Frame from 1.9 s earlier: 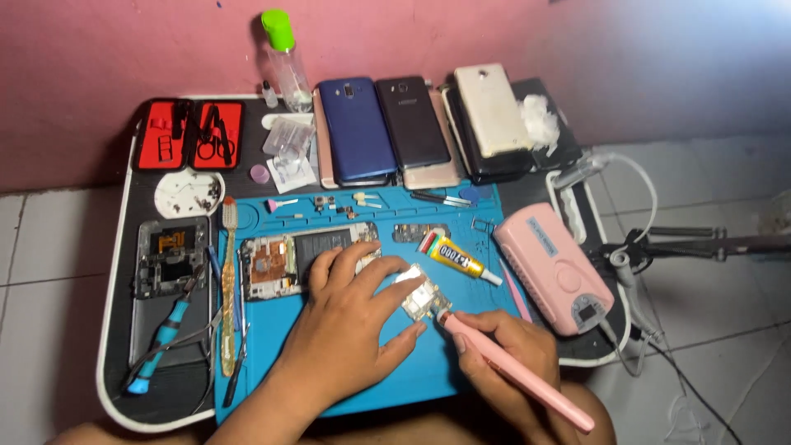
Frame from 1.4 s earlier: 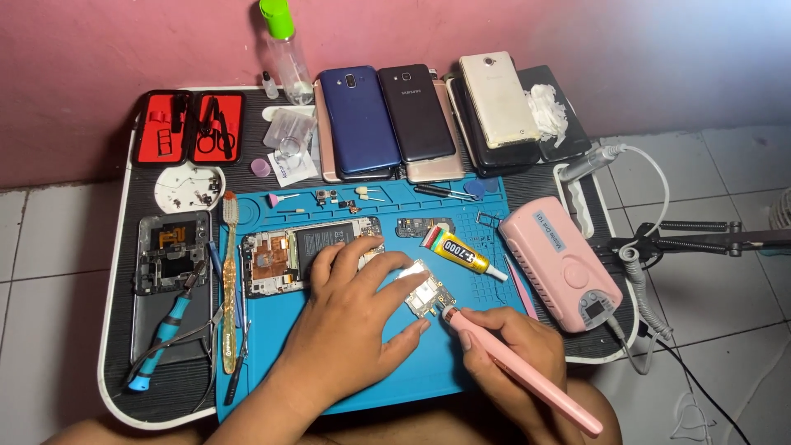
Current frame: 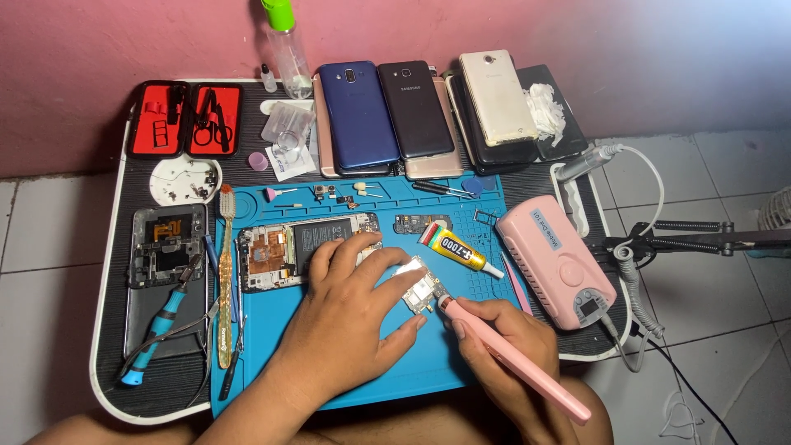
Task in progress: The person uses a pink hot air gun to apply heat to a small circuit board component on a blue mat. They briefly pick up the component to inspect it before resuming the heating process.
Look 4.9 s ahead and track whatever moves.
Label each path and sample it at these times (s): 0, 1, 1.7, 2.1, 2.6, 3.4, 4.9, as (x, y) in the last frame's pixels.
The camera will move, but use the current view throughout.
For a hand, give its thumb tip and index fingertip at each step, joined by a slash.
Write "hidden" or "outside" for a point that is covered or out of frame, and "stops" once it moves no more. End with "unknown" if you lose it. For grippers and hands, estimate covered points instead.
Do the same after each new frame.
pink pen-shaped tool: (514, 360) (520, 365) (531, 371) (530, 372) (529, 374) (543, 385) outside
left hand: (419, 318)/(421, 273) (421, 319)/(421, 273) (419, 319)/(422, 277) (419, 318)/(421, 277) (419, 318)/(421, 277) (419, 321)/(422, 278) (242, 427)/(270, 345)
right hand: (461, 327)/(461, 307) (466, 330)/(463, 311) (476, 332)/(474, 319) (477, 333)/(476, 320) (475, 335)/(474, 320) (520, 359)/(503, 321) (218, 268)/(261, 279)

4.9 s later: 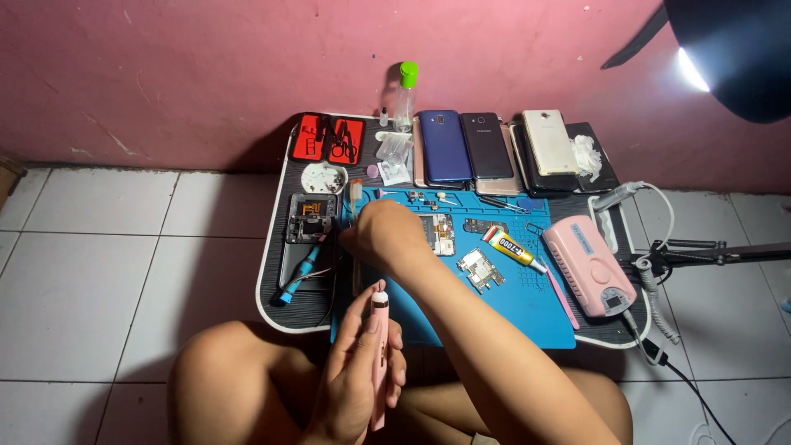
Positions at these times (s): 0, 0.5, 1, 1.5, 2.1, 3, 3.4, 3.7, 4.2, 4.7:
pink pen-shaped tool: (379, 356) (433, 339) (456, 327) (452, 333) (458, 303) (418, 281) (437, 264) stops
small circuit board: (480, 269) (480, 269) (480, 269) (480, 269) (480, 269) (481, 268) (499, 275) (495, 265) (497, 276) (493, 268)
translucent orange toothbrush: (356, 237) (481, 256) (534, 293) (528, 298) (544, 300) (494, 265) (553, 268) (519, 304) (524, 295) (522, 296)
left hand: (376, 316)/(385, 281) (435, 299)/(443, 275) (461, 294)/(472, 271) (465, 293)/(480, 274) (474, 297)/(481, 271) (442, 298)/(455, 283) (456, 304)/(448, 261) (436, 235)/(478, 220) (440, 234)/(506, 240) (430, 223)/(500, 237)
right hand: (347, 234)/(370, 247) (504, 273)/(492, 283) (548, 305)/(545, 299) (538, 308)/(533, 308) (562, 313)/(546, 314) (477, 291)/(505, 285) (496, 305)/(519, 282) (544, 327)/(532, 333) (536, 323)/(526, 293) (534, 321)/(529, 297)

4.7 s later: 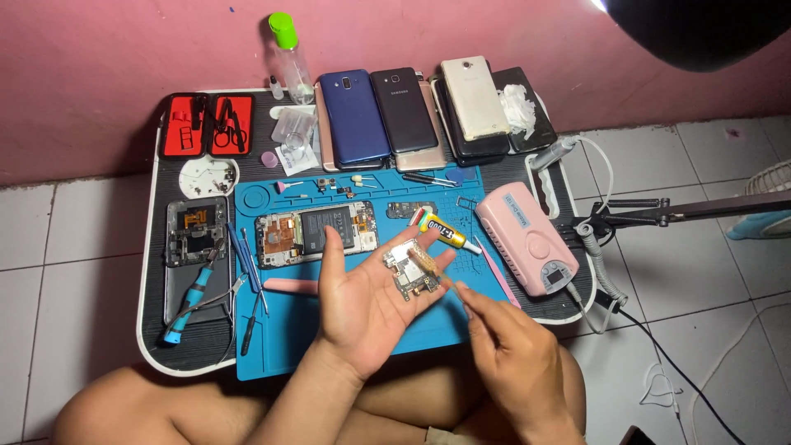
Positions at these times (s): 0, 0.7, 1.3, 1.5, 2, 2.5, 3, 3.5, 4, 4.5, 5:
translucent orange toothbrush: (454, 289) (464, 296) (457, 282) (439, 305) (454, 288) (444, 286) (427, 301) (446, 287) (452, 312) (446, 314) (490, 312)
left hand: (326, 226)/(422, 223) (322, 230)/(419, 217) (327, 231)/(420, 217) (319, 233)/(412, 218) (312, 230)/(407, 211) (324, 233)/(416, 215) (330, 234)/(420, 213) (324, 234)/(414, 216) (327, 232)/(413, 215) (313, 226)/(403, 211) (393, 263)/(407, 236)
right hand: (471, 314)/(462, 287) (482, 318)/(472, 294) (471, 303)/(461, 278) (449, 322)/(438, 298) (471, 309)/(462, 283) (457, 304)/(446, 275) (440, 322)/(431, 297) (458, 309)/(451, 286) (462, 330)/(455, 307) (460, 335)/(451, 310) (463, 329)/(492, 345)

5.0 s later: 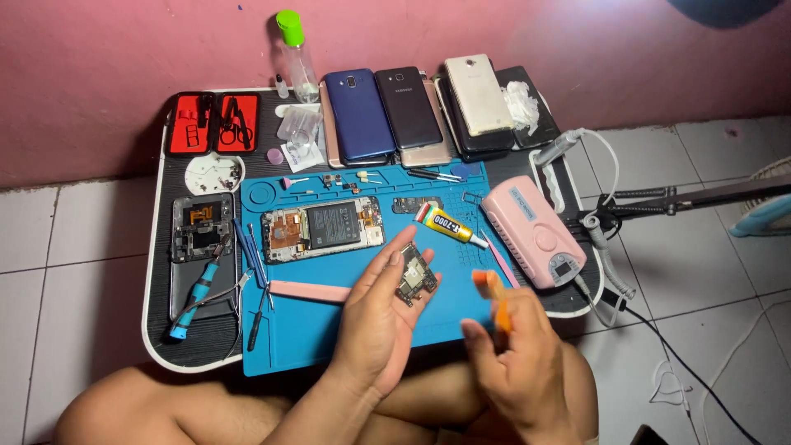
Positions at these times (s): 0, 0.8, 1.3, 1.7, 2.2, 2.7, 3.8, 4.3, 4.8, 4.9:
pink pen-shaped tool: (328, 293) (328, 293) (339, 312) (354, 324) (308, 285) (563, 275) (544, 292) (523, 275) (540, 295) (547, 288)
small circuit board: (414, 276) (433, 272) (427, 276) stops
translucent orange toothbrush: (497, 305) (434, 270) (316, 226) (249, 241) stops
left hand: (398, 256)/(412, 231) (351, 290)/(354, 263) (356, 316)/(358, 307) (355, 327)/(360, 320) (312, 297)/(322, 271) (427, 284)/(422, 248) (442, 306)/(435, 242) unknown
right hand: (470, 322)/(499, 339) (422, 277)/(461, 287) (298, 249)/(303, 168) (220, 250)/(251, 236) (348, 263)/(333, 251) (491, 260)/(491, 248) (509, 271)/(509, 253) (495, 258)/(487, 234) (513, 270)/(498, 246) (521, 269)/(511, 245)

